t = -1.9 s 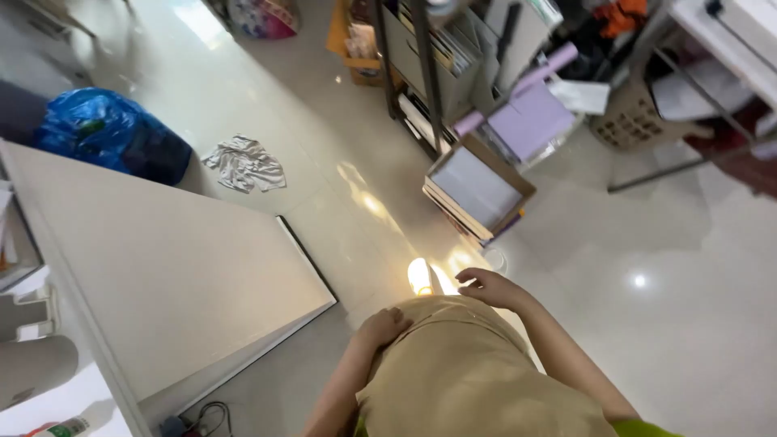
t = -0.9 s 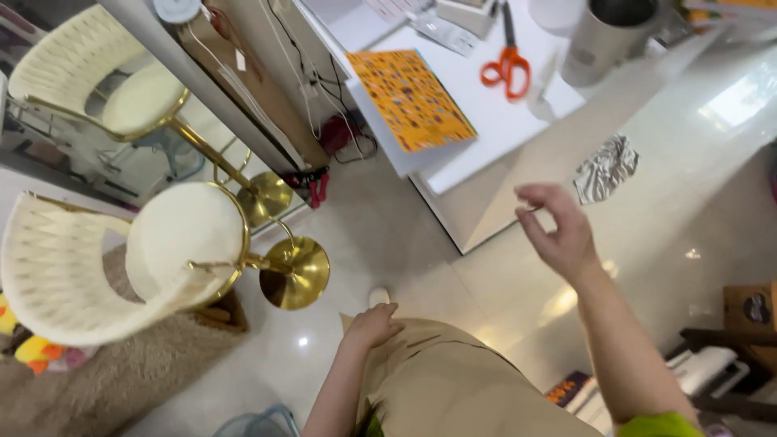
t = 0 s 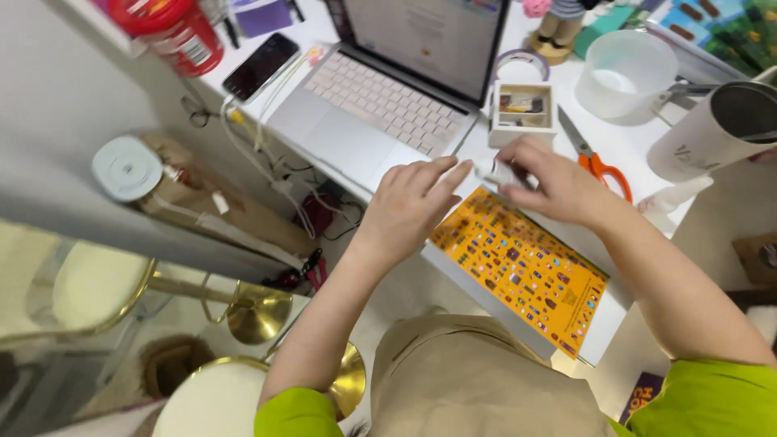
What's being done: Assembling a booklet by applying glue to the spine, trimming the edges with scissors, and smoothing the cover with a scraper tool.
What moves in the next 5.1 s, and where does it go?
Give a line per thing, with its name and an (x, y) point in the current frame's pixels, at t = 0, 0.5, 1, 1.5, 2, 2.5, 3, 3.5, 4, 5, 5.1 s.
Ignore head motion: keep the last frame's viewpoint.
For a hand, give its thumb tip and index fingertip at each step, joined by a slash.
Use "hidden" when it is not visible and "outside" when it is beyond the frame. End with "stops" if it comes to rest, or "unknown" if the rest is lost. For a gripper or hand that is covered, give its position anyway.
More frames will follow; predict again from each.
orange patterned booklet: (520, 269) (520, 269) (520, 269) (520, 269) (520, 269) (520, 269) (525, 257) (532, 235) (531, 231) (524, 195) (522, 189)
B-7000 glue tube: (505, 175) (502, 207) (514, 234) (620, 267) (659, 303) (661, 373) (651, 370) (684, 287) (640, 258) (559, 251) (563, 261)
small white glue cap: hidden (480, 201) (482, 187) (484, 175) (486, 165) stops
left hand: (454, 194)/(467, 165) (479, 189)/(469, 189) (495, 182)/(493, 188) (496, 166)/(498, 160) (438, 182)/(503, 187) (424, 252)/(421, 231) (441, 237)/(437, 234) (439, 260)/(465, 238) (476, 216)/(485, 211) (471, 229)/(481, 152) (472, 229)/(481, 147)
right hand: (500, 192)/(497, 163) (522, 224)/(516, 198) (505, 249)/(518, 217) (590, 260)/(633, 240) (613, 298)/(673, 283) (647, 375)/(645, 343) (653, 381)/(631, 334) (706, 282)/(675, 248) (652, 236)/(633, 231) (564, 258)/(577, 227) (568, 261)/(588, 237)

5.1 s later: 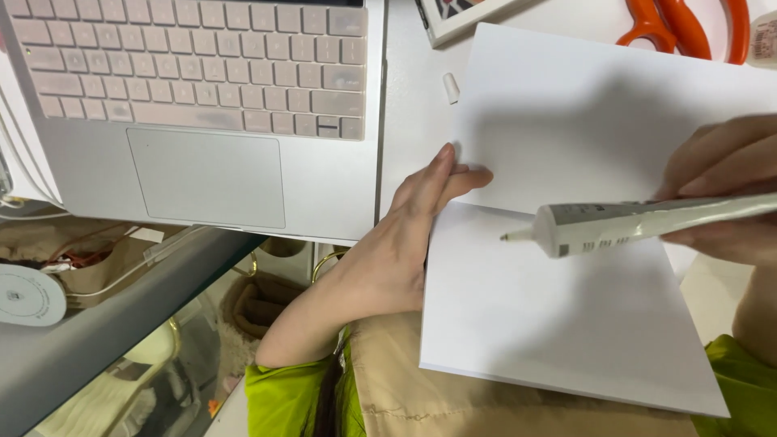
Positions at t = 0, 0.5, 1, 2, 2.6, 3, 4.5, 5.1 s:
orange patterned booklet: (565, 221) (551, 232) (540, 253) (552, 262) (549, 261) (550, 258) (565, 249) (575, 246)
B-7000 glue tube: (637, 223) (610, 182) (547, 212) (515, 219) (517, 219) (529, 221) (605, 232) (639, 241)
left hand: (490, 289)/(445, 149) (482, 278)/(411, 155) (485, 289)/(393, 177) (483, 279)/(388, 169) (479, 281)/(388, 169) (483, 279)/(389, 167) (483, 257)/(391, 163) (477, 252)/(394, 166)
right hand: (649, 232)/(687, 191) (652, 181)/(640, 128) (528, 233)/(508, 188) (490, 228)/(478, 207) (491, 224)/(479, 207) (503, 226)/(491, 207) (570, 231)/(562, 215) (606, 241)/(595, 220)

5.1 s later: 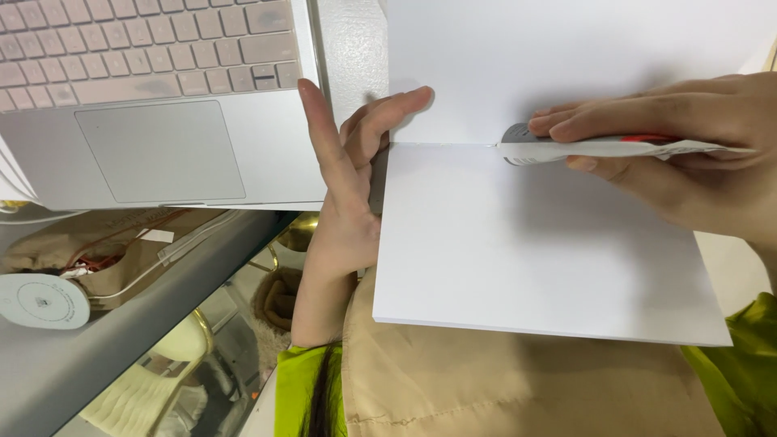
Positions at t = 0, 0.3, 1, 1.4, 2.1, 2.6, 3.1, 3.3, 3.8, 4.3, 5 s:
orange patterned booklet: (534, 164) (540, 160) (546, 153) (545, 150) (550, 150) (552, 151) (551, 151) (547, 156) (545, 157) (532, 160) (520, 194)
B-7000 glue tube: (613, 148) (640, 153) (682, 160) (706, 161) (735, 166) (759, 160) outside outside outside outside outside
left hand: (433, 192)/(304, 94) (441, 185)/(309, 94) (445, 194)/(317, 96) (442, 190)/(321, 99) (445, 187)/(327, 100) (451, 178)/(337, 96) (455, 185)/(340, 98) (449, 187)/(331, 106) (446, 203)/(320, 125) (434, 226)/(319, 177) (424, 216)/(329, 199)
right hand: (576, 157)/(558, 132) (596, 161)/(577, 136) (662, 169)/(640, 144) (700, 168)/(682, 148) (740, 176)/(729, 146) (770, 169)/(752, 137) unknown

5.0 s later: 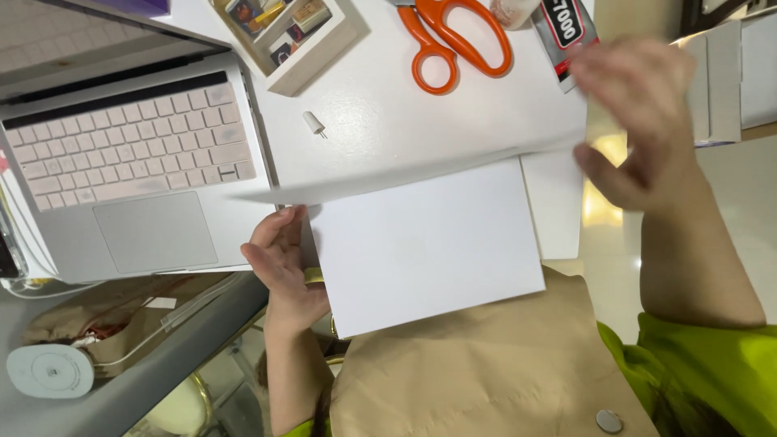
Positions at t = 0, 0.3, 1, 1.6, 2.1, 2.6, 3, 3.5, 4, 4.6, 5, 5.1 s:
orange-handled scissors: (435, 24) (435, 24) (435, 24) (435, 24) (435, 24) (408, 12) (462, 78) (437, 120) (486, 122) (525, 117) (545, 115) (552, 119)
left hand: (351, 260)/(244, 250) (310, 255)/(235, 245) (335, 227)/(360, 193) (356, 209)/(374, 178) (371, 224)/(377, 182) (354, 235)/(373, 193) (350, 226)/(372, 192) (358, 229)/(380, 187) (356, 230)/(378, 187) (354, 230)/(381, 186) stops
right hand: (581, 141)/(568, 72) (539, 201)/(492, 187) (490, 184)/(432, 174) (455, 207)/(412, 183) (446, 197)/(401, 176) (392, 67)/outside (411, 103)/(455, 30) (408, 134)/(430, 60) (461, 129)/(489, 51) (504, 121)/(526, 42) (526, 124)/(544, 43) (530, 129)/(561, 53)

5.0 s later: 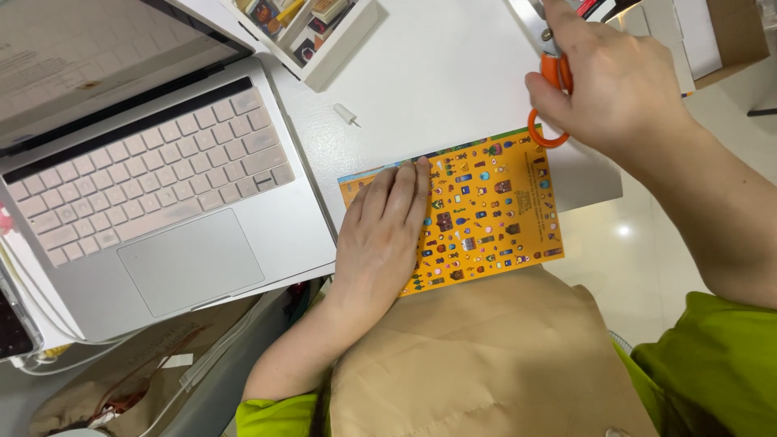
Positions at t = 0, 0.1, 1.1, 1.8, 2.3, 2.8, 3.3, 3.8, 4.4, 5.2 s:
orange-handled scissors: (555, 70) (562, 73) (480, 86) (386, 107) (377, 115) (365, 115) (516, 23) (454, 22) (451, 30) (451, 30)
left hand: (398, 211)/(420, 163) (401, 208)/(421, 161) (410, 212)/(424, 183) (424, 249)/(423, 205) (411, 244)/(420, 248) (408, 247)/(415, 262) (413, 247)/(416, 228) (442, 223)/(417, 170) (532, 189)/(532, 130) (530, 185)/(529, 128)
right hand: (542, 79)/(545, 3) (546, 83)/(563, 9) (458, 91)/(474, 17) (356, 115)/(359, 41) (342, 123)/(347, 54) (328, 125)/(335, 70) (489, 43)/(519, 30) (436, 38)/outside (586, 138)/(574, 109) (606, 152)/(632, 72)

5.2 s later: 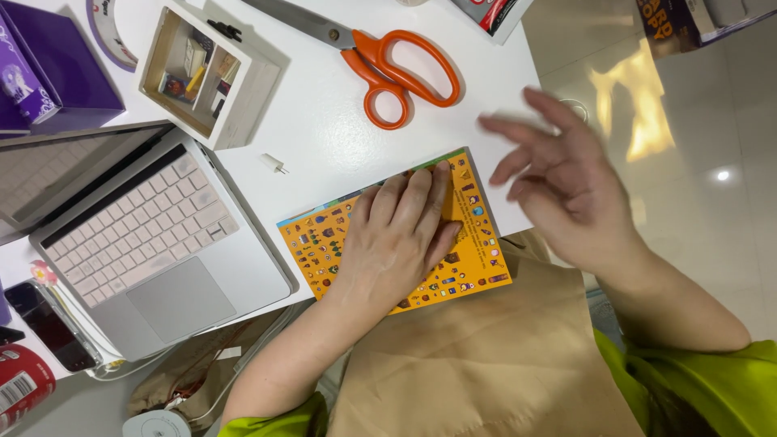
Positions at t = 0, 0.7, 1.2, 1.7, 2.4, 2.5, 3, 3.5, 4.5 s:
orange patterned booklet: (398, 238) (398, 238) (404, 237) (377, 232) (483, 219) (476, 227) (429, 262) (450, 258) (332, 226)
left hand: (457, 219)/(441, 165) (314, 291)/(305, 266) (310, 336)/(347, 298) (322, 373)/(293, 325) (277, 339)/(272, 330) (282, 347)/(261, 329) outside outside (150, 343)/(172, 239)
right hand: (522, 186)/(529, 101) (558, 115)/(597, 93) (405, 333)/(361, 250) (451, 283)/(418, 277) (462, 285)/(456, 218) (465, 265)/(450, 260) (457, 291)/(434, 241) (458, 241)/(444, 219) (374, 427)/(355, 337)

